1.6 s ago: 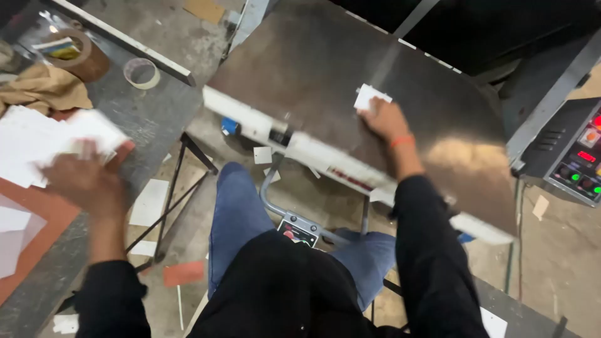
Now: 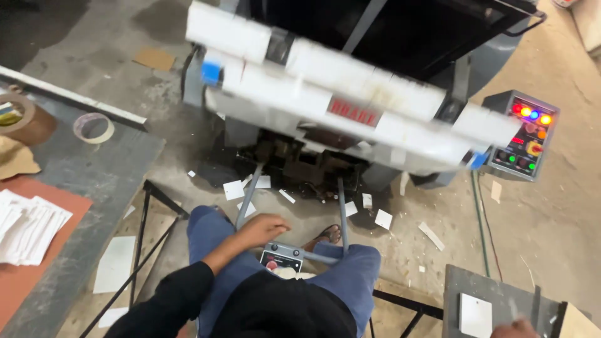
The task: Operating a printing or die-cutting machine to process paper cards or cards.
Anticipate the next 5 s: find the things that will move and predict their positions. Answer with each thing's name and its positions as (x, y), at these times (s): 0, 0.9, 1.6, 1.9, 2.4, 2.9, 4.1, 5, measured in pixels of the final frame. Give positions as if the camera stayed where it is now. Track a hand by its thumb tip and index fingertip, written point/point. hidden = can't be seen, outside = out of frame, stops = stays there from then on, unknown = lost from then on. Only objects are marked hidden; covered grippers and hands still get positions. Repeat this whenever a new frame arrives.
white paper card: hidden (325, 122) hidden hidden hidden (337, 145) hidden hidden
white paper card: hidden (475, 321) (475, 321) (476, 321) (483, 317) (362, 158) hidden hidden
white paper card: hidden hidden hidden hidden hidden (484, 327) (484, 327) (521, 310)
left hand: (285, 227)/(289, 224) (58, 218)/(52, 207) (193, 207)/(196, 203) (286, 257)/(287, 250) (288, 234)/(291, 231) (341, 183)/(339, 157) (225, 228)/(226, 220) (293, 224)/(296, 232)

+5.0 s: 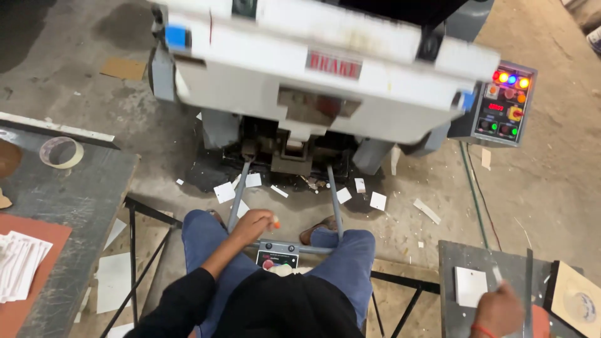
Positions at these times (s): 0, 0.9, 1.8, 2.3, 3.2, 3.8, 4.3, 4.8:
white paper card: (497, 276) (294, 123) hidden hidden (276, 179) outside hidden hidden
white paper card: (470, 286) (470, 286) (470, 286) (476, 292) (301, 140) (310, 53) hidden hidden
white paper card: hidden hidden hidden hidden (464, 287) (464, 287) (464, 287) (489, 289)
left hand: (269, 219)/(273, 226) (109, 230)/(109, 219) (219, 215)/(217, 213) (270, 239)/(271, 232) (277, 223)/(282, 190) outside (165, 190)/(167, 185) (274, 255)/(272, 251)
right hand: (495, 291)/(494, 285) (303, 138)/(297, 126) (451, 284)/(464, 294) (466, 290)/(468, 298) (306, 157)/(297, 145) (296, 83)/(300, 71) (450, 275)/(467, 289) (465, 280)/(467, 286)

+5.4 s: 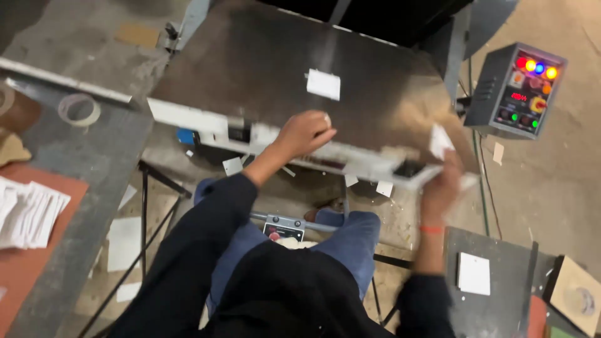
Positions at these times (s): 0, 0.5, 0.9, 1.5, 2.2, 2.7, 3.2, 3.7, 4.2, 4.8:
white paper card: (323, 84) (218, 182) outside hidden hidden hidden hidden hidden hidden hidden
white paper card: (440, 143) (290, 118) (307, 35) hidden hidden (296, 116) (61, 184) outside hidden hidden
white paper card: (474, 273) (474, 273) (474, 273) (474, 273) (474, 274) (340, 124) (306, 97) hidden hidden hidden
left hand: (330, 137)/(322, 136) (213, 201)/(216, 195) outside (260, 234)/(257, 231) (269, 211)/(260, 212) (317, 159)/(312, 128) (78, 212)/(76, 205) (8, 245)/outside (269, 242)/(264, 241) (272, 219)/(273, 214)
right hand: (438, 173)/(439, 159) (305, 136)/(301, 122) (312, 65)/(317, 59) (452, 276)/(469, 293) (478, 282)/(478, 280) (351, 153)/(346, 132) (299, 108)/(304, 101) (398, 175)/(403, 165) (463, 271)/(470, 275) (442, 254)/(470, 259)

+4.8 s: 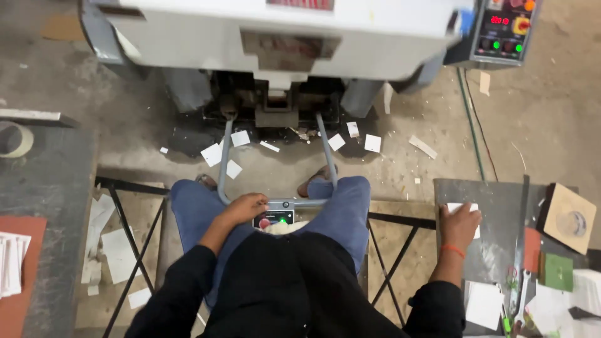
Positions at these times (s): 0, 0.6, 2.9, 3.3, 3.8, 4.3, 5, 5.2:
white paper card: hidden (286, 106) outside outside outside hidden hidden hidden
white paper card: (463, 219) (467, 218) hidden hidden hidden outside outside outside
left hand: (265, 203)/(265, 198) (272, 204)/(266, 197) outside outside (22, 187)/outside unknown
right hand: (440, 204)/(467, 204) (461, 213)/(468, 216) unknown

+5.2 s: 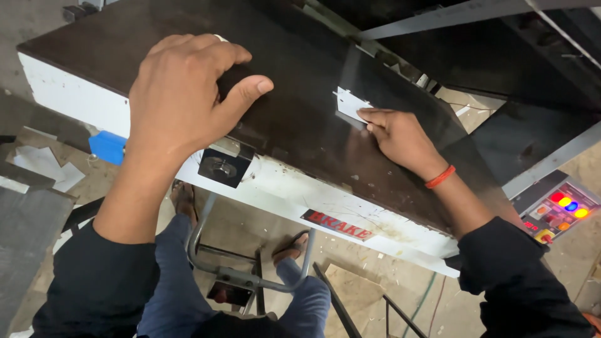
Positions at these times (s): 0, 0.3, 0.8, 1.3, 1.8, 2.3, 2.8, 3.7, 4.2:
white paper card: (353, 105) (352, 106) (354, 128) (354, 128) (354, 128) (354, 128) (354, 128) (354, 128) outside
white paper card: hidden hidden hidden outside outside outside outside outside (257, 224)
right hand: (369, 127)/(360, 112) (369, 123)/(360, 113) (416, 156)/(417, 135) outside outside outside outside outside/(393, 332) (273, 218)/(269, 203)

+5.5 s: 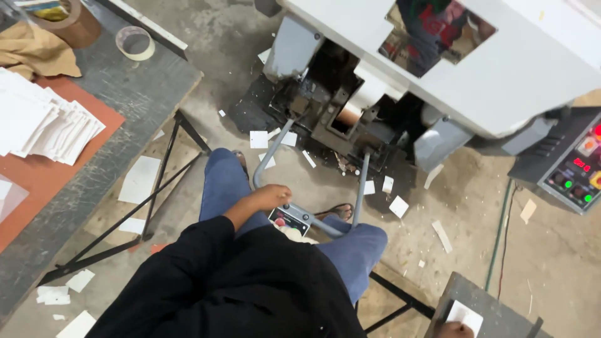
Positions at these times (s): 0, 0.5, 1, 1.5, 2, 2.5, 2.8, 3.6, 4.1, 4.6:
white paper card: hidden hidden (338, 153) (40, 118) hidden hidden hidden hidden hidden hidden
white paper card: hidden hidden (362, 123) (395, 61) hidden hidden hidden (325, 159) (14, 124) hidden
white paper card: hidden (489, 313) (489, 313) (489, 313) (489, 313) (493, 311) (491, 317) (357, 129) (404, 46) hidden
left hand: (289, 200)/(288, 197) (341, 192)/(335, 189) (317, 190)/(332, 166) (55, 160)/(50, 143) (212, 156)/(213, 154) (293, 196)/(293, 192) (299, 197)/(301, 191) (308, 195)/(319, 169) (29, 158)/(28, 146) (250, 186)/(257, 178)

